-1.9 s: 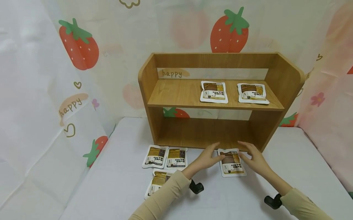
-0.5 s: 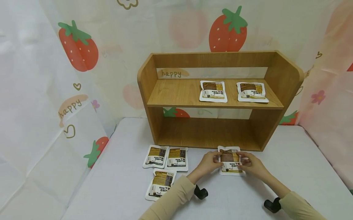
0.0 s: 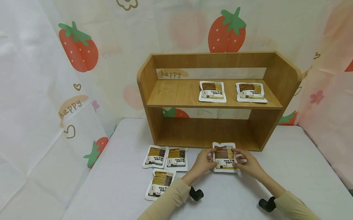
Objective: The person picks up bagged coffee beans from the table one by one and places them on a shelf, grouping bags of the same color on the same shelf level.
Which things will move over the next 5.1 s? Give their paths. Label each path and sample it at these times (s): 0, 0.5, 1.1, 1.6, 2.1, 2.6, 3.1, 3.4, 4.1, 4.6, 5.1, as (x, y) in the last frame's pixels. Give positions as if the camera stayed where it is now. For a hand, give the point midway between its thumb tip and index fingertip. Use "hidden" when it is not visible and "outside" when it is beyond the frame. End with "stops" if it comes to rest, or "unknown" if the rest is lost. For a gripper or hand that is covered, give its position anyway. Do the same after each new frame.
white coffee bag with brown label: (225, 158) (218, 151) (209, 147) (203, 143) (197, 139) (193, 134) (190, 130) (188, 126) (183, 110) (180, 103) (178, 98)
left hand: (212, 153) (206, 148) (198, 146) (192, 144) (188, 142) (183, 139) (180, 135) (178, 131) (172, 119) (170, 114) (169, 109)
right hand: (226, 153) (221, 149) (212, 147) (207, 145) (202, 143) (197, 138) (195, 134) (193, 131) (189, 118) (186, 112) (184, 108)

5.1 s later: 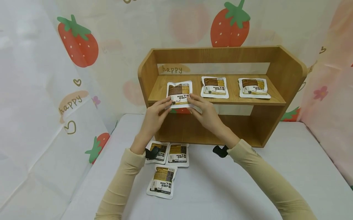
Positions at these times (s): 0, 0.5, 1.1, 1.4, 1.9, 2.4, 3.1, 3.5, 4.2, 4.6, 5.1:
white coffee bag with brown label: (179, 94) (179, 90) (177, 87) stops
left hand: (170, 105) (171, 99) (170, 95) (168, 95) (168, 97) (167, 105) (169, 120) (168, 132) (164, 147) (159, 154) (157, 162)
right hand: (185, 104) (184, 98) (181, 94) (180, 95) (180, 98) (182, 105) (179, 123) (178, 132) (178, 149) (178, 157) (177, 165)

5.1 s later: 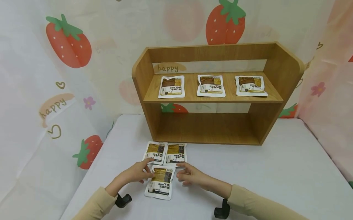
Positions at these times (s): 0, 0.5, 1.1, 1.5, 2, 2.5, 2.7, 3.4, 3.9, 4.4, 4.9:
white coffee bag with yellow label: (160, 182) (160, 182) (161, 182) (161, 183) (164, 175) (172, 157) (176, 153) (186, 148) (196, 145) (204, 145) (212, 144)
left hand: (155, 163) (156, 168) (155, 170) (156, 171) (157, 166) (163, 155) (167, 152) (177, 147) (185, 143) (194, 144) (201, 142)
right hand: (175, 166) (174, 168) (170, 173) (169, 177) (172, 169) (178, 155) (181, 153) (191, 147) (199, 144) (208, 145) (215, 143)

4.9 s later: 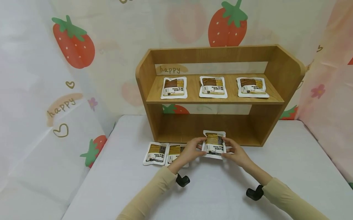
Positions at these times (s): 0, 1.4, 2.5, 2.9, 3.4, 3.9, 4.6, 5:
white coffee bag with yellow label: (214, 144) (232, 139) (237, 132) (238, 130) (240, 130) stops
left hand: (203, 143) (220, 140) (223, 135) (228, 134) (232, 135) (232, 135) (225, 134) (218, 135)
right hand: (217, 144) (235, 141) (240, 134) (241, 132) (243, 131) (241, 131) (232, 129) (226, 129)

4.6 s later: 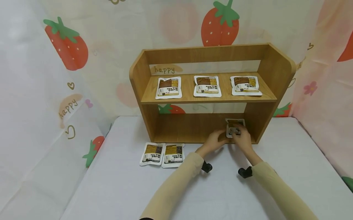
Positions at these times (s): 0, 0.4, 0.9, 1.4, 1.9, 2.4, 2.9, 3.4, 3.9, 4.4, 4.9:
left hand: (221, 133) (214, 133) (205, 136) (196, 139) (189, 143) (179, 144) (169, 147) (158, 149) (152, 149) (147, 151) (145, 152)
right hand: (227, 127) (222, 128) (214, 130) (203, 133) (196, 137) (188, 142) (180, 146) (172, 149) (167, 150) (163, 149) (162, 150)

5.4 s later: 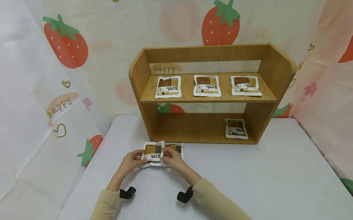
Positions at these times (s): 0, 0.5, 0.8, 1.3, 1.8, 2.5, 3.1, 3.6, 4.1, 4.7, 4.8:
white coffee bag with yellow label: (153, 153) (157, 152) (159, 153) (165, 151) (171, 151) (179, 150) (187, 150) (193, 150) (199, 150) (202, 144) (202, 142)
left hand: (147, 152) (150, 152) (152, 152) (158, 150) (164, 149) (172, 149) (179, 148) (184, 148) (189, 148) (191, 143) (191, 142)
right hand: (160, 151) (163, 152) (166, 152) (172, 150) (178, 149) (186, 150) (194, 150) (199, 150) (205, 150) (207, 146) (207, 145)

